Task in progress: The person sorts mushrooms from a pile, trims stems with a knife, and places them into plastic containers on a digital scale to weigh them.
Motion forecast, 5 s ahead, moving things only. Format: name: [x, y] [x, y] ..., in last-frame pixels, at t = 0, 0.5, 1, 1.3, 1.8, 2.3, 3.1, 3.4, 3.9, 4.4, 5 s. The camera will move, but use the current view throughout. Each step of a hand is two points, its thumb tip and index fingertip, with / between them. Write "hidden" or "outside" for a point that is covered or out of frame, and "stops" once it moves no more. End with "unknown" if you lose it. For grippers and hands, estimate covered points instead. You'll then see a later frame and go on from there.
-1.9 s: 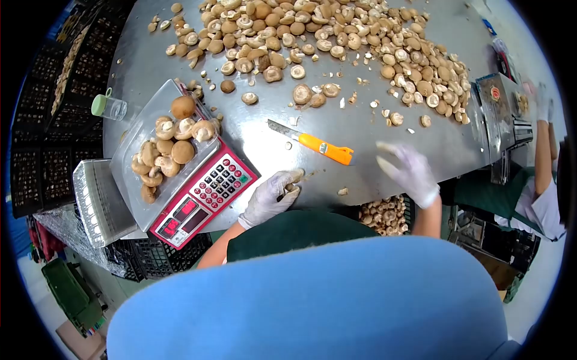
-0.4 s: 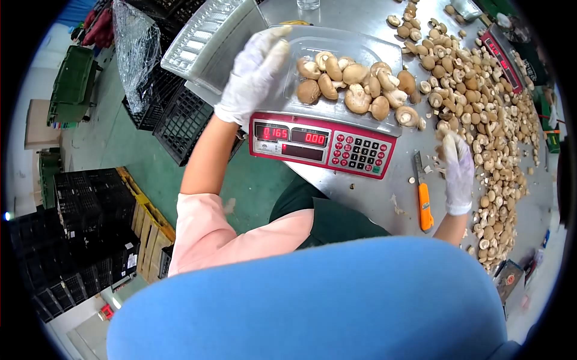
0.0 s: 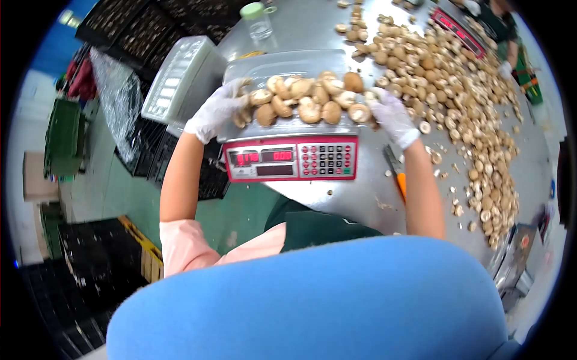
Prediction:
clear plastic tray: [307, 99] [416, 164] [451, 252] [461, 253] hidden hidden [484, 251] [484, 251] [484, 251] hidden hidden
clear plastic tray: hidden hidden hidden hidden [178, 69] [178, 70] [276, 84] [314, 85] [326, 86] [321, 88] [321, 88]
handful of brown mushrooms: hidden hidden hidden hidden hidden hidden hidden hidden hidden [459, 101] [451, 205]
handful of brown mushrooms: hidden hidden hidden hidden hidden hidden hidden hidden hidden [417, 98] [451, 156]
left hand: [251, 97]/[253, 84] [367, 143]/[371, 115] [447, 237]/[454, 219] [447, 200]/[452, 175] [190, 67]/[183, 67] [183, 75]/[184, 71] [271, 104]/[276, 98] [300, 110]/[311, 87] [334, 83]/[350, 68] [404, 103]/[419, 102] [465, 139]/[454, 156]
right hand: [364, 96]/[363, 98] [448, 181]/[450, 170] [465, 273]/[465, 270] [474, 278]/[473, 278] [456, 225]/[463, 220] [443, 209]/[448, 204] [442, 209]/[448, 203] [453, 175]/[463, 168] [415, 56]/[407, 47] [461, 101]/[462, 91] [459, 193]/[453, 185]

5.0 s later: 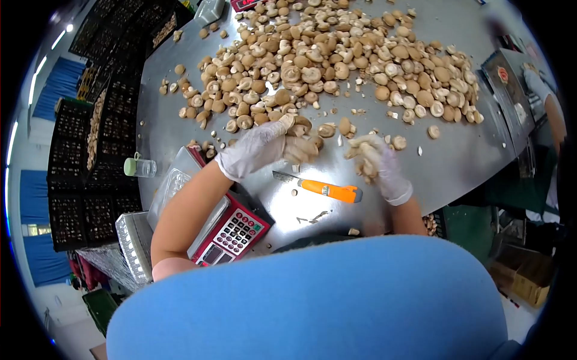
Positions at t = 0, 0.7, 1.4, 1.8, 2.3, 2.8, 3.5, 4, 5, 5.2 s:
orange-handled knife: [318, 187] [318, 187] [318, 187] [310, 186] [343, 163] [320, 204] [312, 211] [328, 194] stops
handful of brown mushrooms: [301, 139] [344, 193] hidden hidden hidden hidden hidden hidden hidden hidden
handful of brown mushrooms: hidden hidden [280, 98] [289, 72] [266, 140] [287, 217] [289, 207] [238, 184] [242, 111] [229, 113]
left hand: [289, 115]/[313, 129] [347, 199]/[355, 188] [274, 108]/[275, 107] [296, 75]/[291, 67] [267, 149]/[275, 133] [291, 209]/[300, 213] [296, 210]/[285, 190] [250, 184]/[247, 174] [239, 124]/[241, 111] [228, 121]/[226, 105]
right hand: [361, 145]/[351, 143] [440, 227]/[438, 213] [328, 76]/[326, 74] [309, 196]/[318, 180] [337, 170]/[336, 162] [321, 217]/[313, 200] [303, 221]/[312, 210] [319, 200]/[334, 192] [267, 140]/[266, 121] [270, 139]/[266, 118]

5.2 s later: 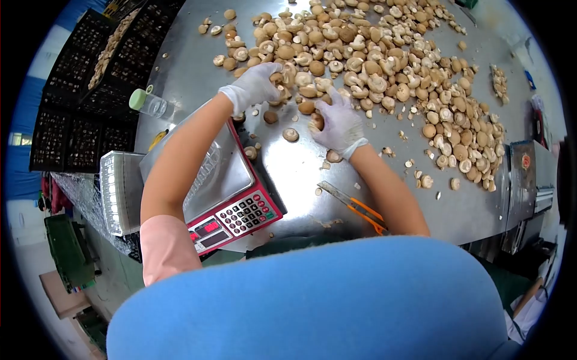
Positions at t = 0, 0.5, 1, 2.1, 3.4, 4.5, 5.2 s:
handful of brown mushrooms: [281, 83] [194, 125] [143, 190] [167, 174] hidden hidden hidden
handful of brown mushrooms: [317, 119] [318, 123] [307, 90] [179, 159] hidden hidden hidden
handful of brown mushrooms: hidden hidden hidden hidden [286, 59] [328, 112] [131, 159]
handful of brown mushrooms: hidden hidden hidden hidden [313, 82] [385, 71] [268, 117]
left hand: [279, 91]/[283, 73] [190, 140]/[199, 118] [127, 194]/[140, 171] [160, 189]/[143, 167] [285, 60]/[289, 52] [324, 122]/[338, 106] [133, 167]/[135, 130]
right hand: [313, 128]/[317, 105] [317, 132]/[312, 115] [300, 68]/[292, 70] [224, 107]/[217, 79] [313, 84]/[308, 75] [385, 73]/[380, 57] [263, 112]/[253, 97]

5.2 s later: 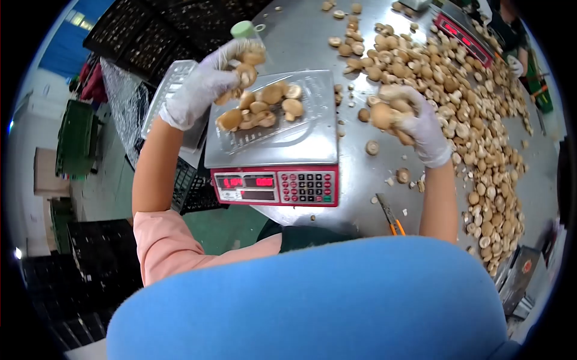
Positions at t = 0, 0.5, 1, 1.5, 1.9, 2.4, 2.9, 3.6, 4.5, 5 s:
clear plastic tray: [269, 112] [269, 112] [269, 112] [269, 112] [269, 112] [269, 112] [280, 102] [265, 102] [287, 105] [296, 106]
handful of brown mushrooms: [242, 72] [232, 114] [228, 114] [245, 115] [195, 91] [206, 88] hidden hidden [183, 129] [204, 158]
handful of brown mushrooms: [391, 117] [276, 102] [262, 101] [280, 92] hidden hidden hidden hidden hidden hidden
left hand: [242, 80]/[262, 49] [233, 129]/[236, 98] [230, 122]/[225, 96] [253, 127]/[258, 94] [190, 67]/[207, 70] [212, 95]/[220, 78] [250, 122]/[249, 92] [204, 108]/[206, 96] [197, 139]/[183, 104] [210, 136]/[218, 137]
right hand: [394, 111]/[386, 94] [279, 124]/[265, 86] [251, 114]/[251, 98] [418, 157]/[423, 145] [435, 309]/[440, 303] [435, 213]/[440, 200] [342, 122]/[330, 96] [383, 81]/[379, 65] [184, 125]/[181, 121] [336, 82]/[345, 74]

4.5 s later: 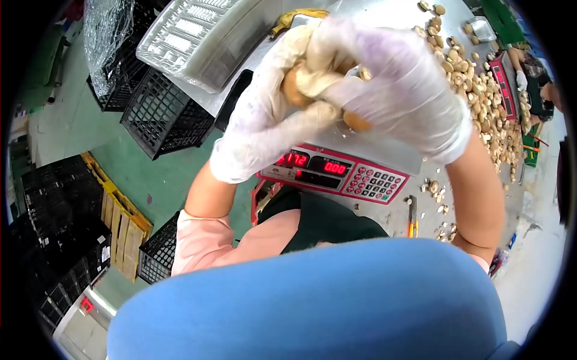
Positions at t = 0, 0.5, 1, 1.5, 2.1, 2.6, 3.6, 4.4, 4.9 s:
clear plastic tray: [375, 81] [370, 80] [377, 101] [426, 237] [420, 269] [434, 277] stops
clear plastic tray: hidden hidden hidden hidden hidden hidden [193, 6] [336, 80] [330, 90]
handful of brown mushrooms: [305, 83] [275, 123] [311, 123] [418, 235] [439, 248] [421, 249] [420, 213] hidden hidden
left hand: [329, 113]/[312, 32] [304, 94]/[303, 96] [333, 103]/[325, 108] [427, 236]/[426, 231] [454, 239]/[442, 253] [424, 263]/[437, 252] [238, 5]/[230, 6] [385, 134]/[409, 116] [432, 45]/[440, 31]
right hand: [321, 79]/[318, 69] [440, 96]/[439, 85] [438, 127]/[429, 132] [438, 271]/[438, 266] [423, 293]/[420, 291] [428, 246]/[430, 235] [426, 208]/[421, 203] [414, 83]/[410, 77] [464, 103]/[473, 92]

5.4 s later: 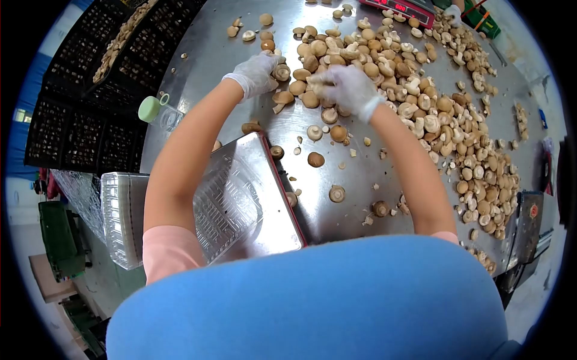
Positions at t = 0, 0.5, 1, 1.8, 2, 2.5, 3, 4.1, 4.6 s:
handful of brown mushrooms: [279, 70] [298, 86] [296, 89] [298, 85] [300, 84] [297, 87] [294, 83] [205, 159] [183, 248]
handful of brown mushrooms: [323, 87] [352, 130] [336, 95] [373, 92] [372, 95] [371, 102] [325, 89] [235, 154] [217, 218]
left hand: [274, 85]/[283, 58] [303, 110]/[307, 65] [289, 109]/[308, 75] [290, 107]/[309, 73] [291, 109]/[309, 72] [282, 107]/[300, 72] [295, 99]/[302, 62] [213, 183]/[202, 117] [190, 256]/[168, 217]
right hand: [318, 89]/[316, 83] [354, 139]/[352, 128] [335, 99]/[328, 80] [373, 65]/[357, 64] [365, 67]/[353, 70] [362, 71]/[349, 79] [322, 109]/[328, 64] [247, 184]/[213, 120] [235, 229]/[211, 182]

